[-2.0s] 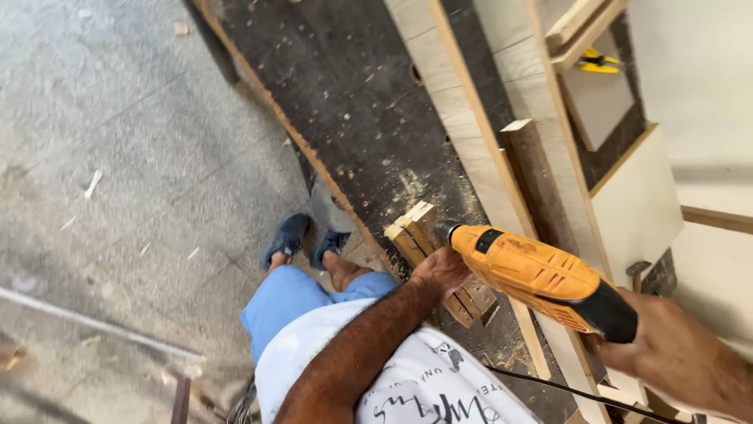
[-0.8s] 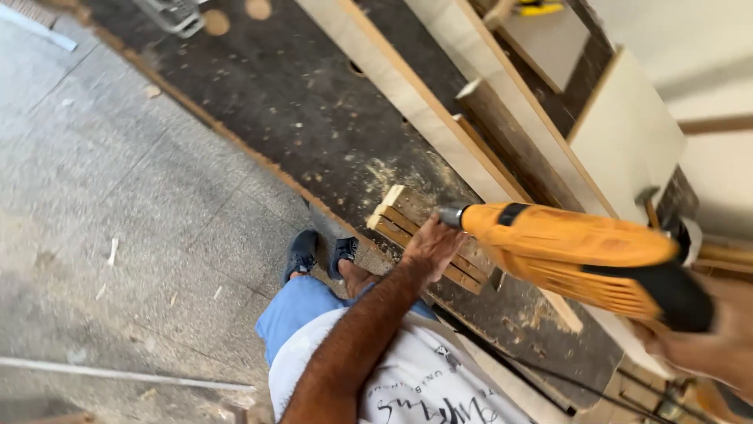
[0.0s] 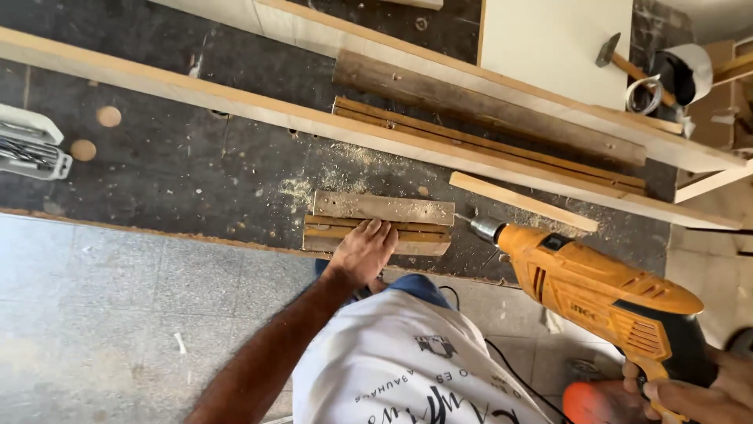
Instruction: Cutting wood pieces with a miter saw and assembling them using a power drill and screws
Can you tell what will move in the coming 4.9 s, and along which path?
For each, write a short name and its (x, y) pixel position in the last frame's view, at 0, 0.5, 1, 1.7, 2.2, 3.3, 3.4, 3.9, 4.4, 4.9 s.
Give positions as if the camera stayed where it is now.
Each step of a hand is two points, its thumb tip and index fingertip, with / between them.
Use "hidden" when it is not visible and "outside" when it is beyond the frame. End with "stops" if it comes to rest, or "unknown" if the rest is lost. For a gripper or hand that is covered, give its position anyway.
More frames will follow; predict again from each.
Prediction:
orange power drill: (600, 294) (584, 285) (582, 286) (577, 292) (561, 295) (525, 263) (520, 262) (512, 270) (527, 269) (563, 235)
thin metal drill bit: (462, 218) (452, 222) (450, 223) (445, 240) (437, 241) (420, 235) (417, 236) (418, 241) (408, 222) (401, 208)
left hand: (390, 252)/(395, 230) (393, 231)/(387, 236) (395, 262)/(396, 241) (400, 252)/(392, 191) (399, 251)/(396, 195) (393, 226)/(397, 193) (394, 230)/(395, 193) (390, 235)/(397, 192) (404, 248)/(401, 192) (431, 267)/(432, 208)
right hand: (649, 385)/(629, 372) (637, 363)/(615, 346) (639, 366)/(617, 342) (638, 369)/(624, 354) (627, 354)/(629, 301) (591, 309)/(579, 275) (571, 316)/(574, 307) (565, 336)/(570, 331) (577, 329)/(575, 312) (639, 236)/(619, 280)

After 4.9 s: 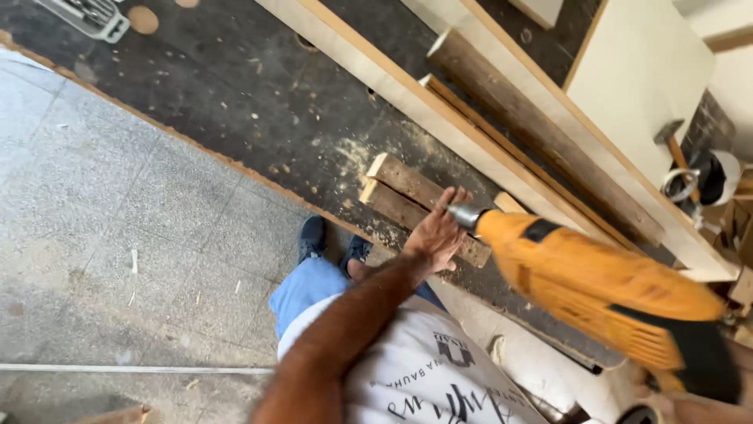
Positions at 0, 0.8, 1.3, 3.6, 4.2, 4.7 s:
orange power drill: (594, 289) (550, 264) (533, 256) hidden (521, 189) (682, 283)
thin metal drill bit: (439, 206) (406, 216) hidden hidden hidden (509, 208)
left hand: (453, 274)/(474, 219) (435, 215)/(459, 207) (443, 217)/(462, 209) (455, 234)/(492, 218) (452, 232)/(488, 211) (455, 244)/(487, 212)
right hand: (673, 315)/(632, 346) (622, 332)/(612, 257) (609, 313)/(603, 251) unknown

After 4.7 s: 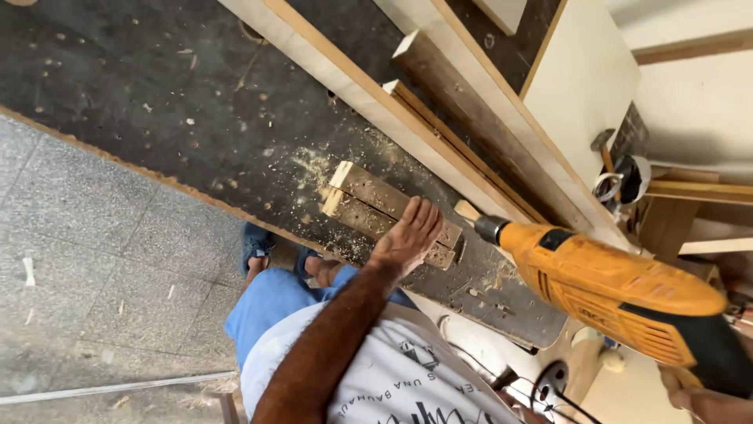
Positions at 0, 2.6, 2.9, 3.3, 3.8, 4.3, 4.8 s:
orange power drill: (618, 294) (364, 310) (305, 229) (231, 175) (187, 140) (229, 158) (264, 195)
thin metal drill bit: (467, 219) hidden (191, 86) (143, 38) outside outside outside
left hand: (414, 253)/(445, 221) (288, 197)/(293, 209) (240, 99)/(233, 129) (156, 18)/(146, 37) outside outside outside

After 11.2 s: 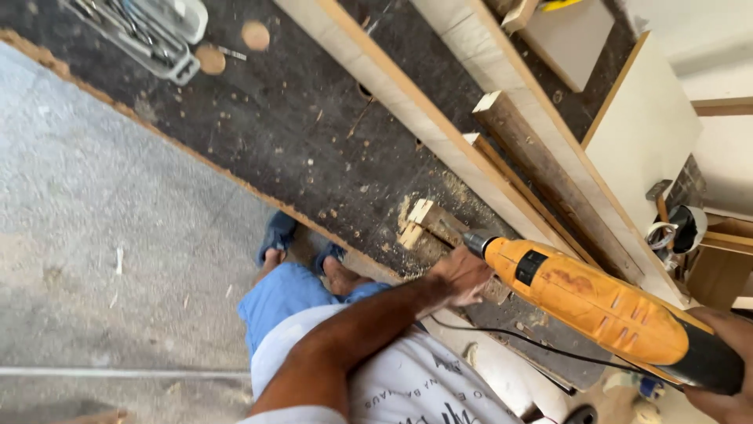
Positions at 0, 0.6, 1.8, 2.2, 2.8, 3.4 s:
orange power drill: (594, 309) (597, 301) (593, 307) (602, 297) (610, 287) (599, 288)
short layered wood block: (445, 261) (433, 251) (444, 263) (446, 261) (454, 263) (448, 260)
left hand: (484, 301)/(499, 263) (512, 272)/(525, 243) (482, 260)/(485, 245) (474, 251)/(482, 240) (467, 252)/(481, 252) (468, 252)/(487, 241)
right hand: (681, 384)/(674, 314) (669, 369)/(653, 329) (668, 360)/(655, 314) unknown

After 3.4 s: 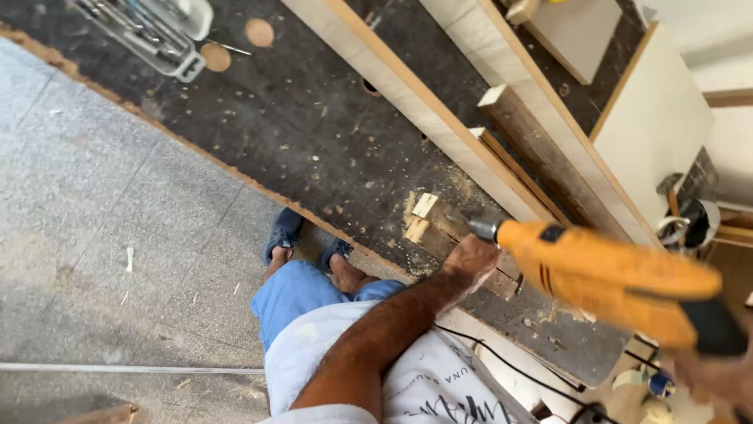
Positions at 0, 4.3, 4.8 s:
orange power drill: (612, 283) (599, 358) (583, 300)
metal twist drill bit: (458, 221) (454, 258) (452, 245)
left hand: (477, 249)/(496, 237) (456, 276)/(491, 244) (465, 274)/(489, 244)
right hand: (664, 351)/(679, 355) outside/(659, 384) (674, 372)/(659, 312)

